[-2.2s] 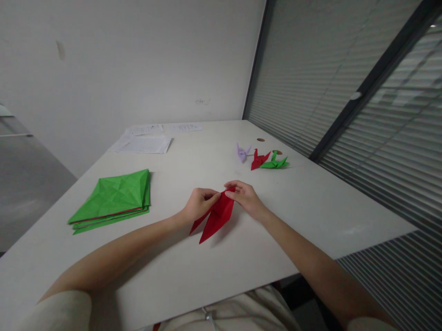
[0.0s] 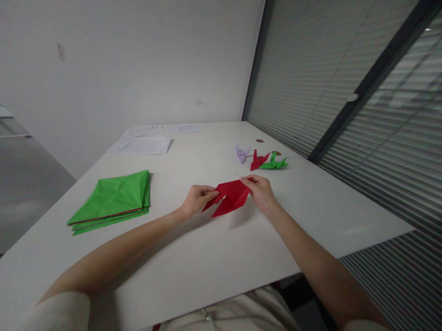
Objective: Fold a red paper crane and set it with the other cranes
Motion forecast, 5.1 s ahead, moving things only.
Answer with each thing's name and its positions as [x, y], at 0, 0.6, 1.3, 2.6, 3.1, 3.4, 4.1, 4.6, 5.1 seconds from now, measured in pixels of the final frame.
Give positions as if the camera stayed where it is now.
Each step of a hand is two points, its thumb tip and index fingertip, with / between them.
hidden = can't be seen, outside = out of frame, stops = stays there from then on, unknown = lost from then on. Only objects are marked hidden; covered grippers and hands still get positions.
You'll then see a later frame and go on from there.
partly folded red origami paper: [230, 195] [243, 189] [244, 189] [216, 214] [212, 222] [212, 223] [213, 224] [216, 223] [225, 223]
left hand: [221, 193]/[221, 195] [223, 204]/[220, 203] [223, 207]/[221, 206] [224, 197]/[225, 199] [224, 193]/[224, 201] [221, 191]/[222, 201] [223, 192]/[226, 201] [223, 196]/[223, 196] [224, 194]/[222, 199]
right hand: [240, 179]/[242, 180] [250, 173]/[253, 175] [251, 174]/[253, 175] [223, 194]/[227, 197] [221, 198]/[222, 200] [220, 198]/[222, 200] [220, 196]/[224, 195] [223, 193]/[225, 195] [225, 194]/[226, 199]

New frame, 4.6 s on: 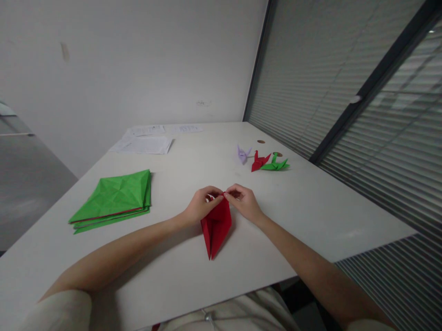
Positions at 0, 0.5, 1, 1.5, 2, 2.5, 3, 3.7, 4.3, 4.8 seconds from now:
partly folded red origami paper: [217, 223] [226, 224] [224, 221] [223, 222] [224, 223] [226, 222] [226, 222] [224, 223] [226, 225] [228, 225]

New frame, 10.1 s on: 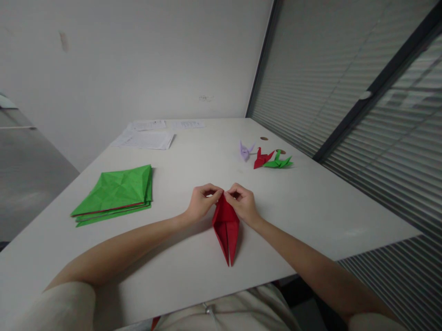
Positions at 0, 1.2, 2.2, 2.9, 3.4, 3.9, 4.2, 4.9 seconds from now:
partly folded red origami paper: [226, 222] [216, 213] [216, 215] [221, 202] [220, 197] [219, 199] [217, 203] [216, 208]
left hand: [224, 192]/[224, 195] [219, 186]/[219, 190] [223, 189]/[221, 193] [213, 179]/[215, 181] [211, 177]/[212, 177] [222, 187]/[221, 182] [221, 185]/[219, 180] [218, 191]/[217, 184]
right hand: [225, 193]/[229, 199] [220, 195]/[224, 202] [218, 201]/[222, 206] [220, 199]/[220, 197] [224, 193]/[220, 182] [224, 194]/[221, 187] [220, 198]/[218, 195] [218, 207]/[217, 201]

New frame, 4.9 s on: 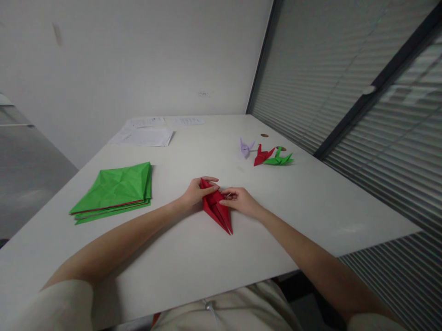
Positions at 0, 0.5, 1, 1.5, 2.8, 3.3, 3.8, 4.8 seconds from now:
partly folded red origami paper: [216, 204] [220, 197] [221, 203] [218, 207] [224, 203] stops
left hand: [218, 187]/[217, 180] [215, 178]/[218, 186] [218, 182]/[219, 187] [219, 183]/[217, 191] [223, 210]/[229, 202] [227, 213]/[228, 195] [230, 219]/[228, 192] [228, 216]/[228, 195]
right hand: [218, 203]/[217, 197] [223, 194]/[226, 192] [221, 196]/[226, 196] [218, 196]/[226, 200] [227, 197]/[223, 193] [228, 196]/[223, 187] stops

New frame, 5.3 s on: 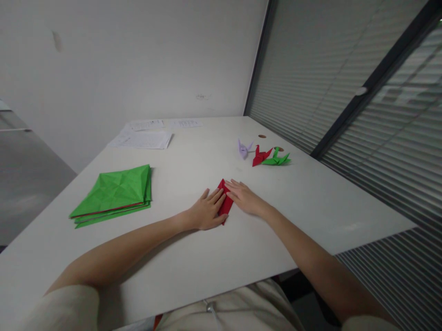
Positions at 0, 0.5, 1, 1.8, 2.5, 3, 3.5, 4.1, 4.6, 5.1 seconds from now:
partly folded red origami paper: [224, 200] [224, 202] [224, 202] [225, 201] [224, 201] [226, 202] [230, 192] stops
left hand: [227, 217]/[228, 195] [227, 218]/[230, 196] [227, 219]/[230, 198] [227, 219]/[230, 196] [227, 220]/[230, 197] [230, 221]/[230, 198] [222, 208]/[228, 207] [223, 211]/[223, 207] [209, 195]/[216, 194] [214, 205]/[215, 208]
right hand: [227, 193]/[223, 184] [225, 193]/[222, 185] [223, 195]/[217, 185] [224, 189]/[222, 183] [225, 189]/[223, 182] [223, 192]/[217, 184] [234, 183]/[228, 174] [229, 191]/[224, 181] [229, 190]/[225, 181] unknown

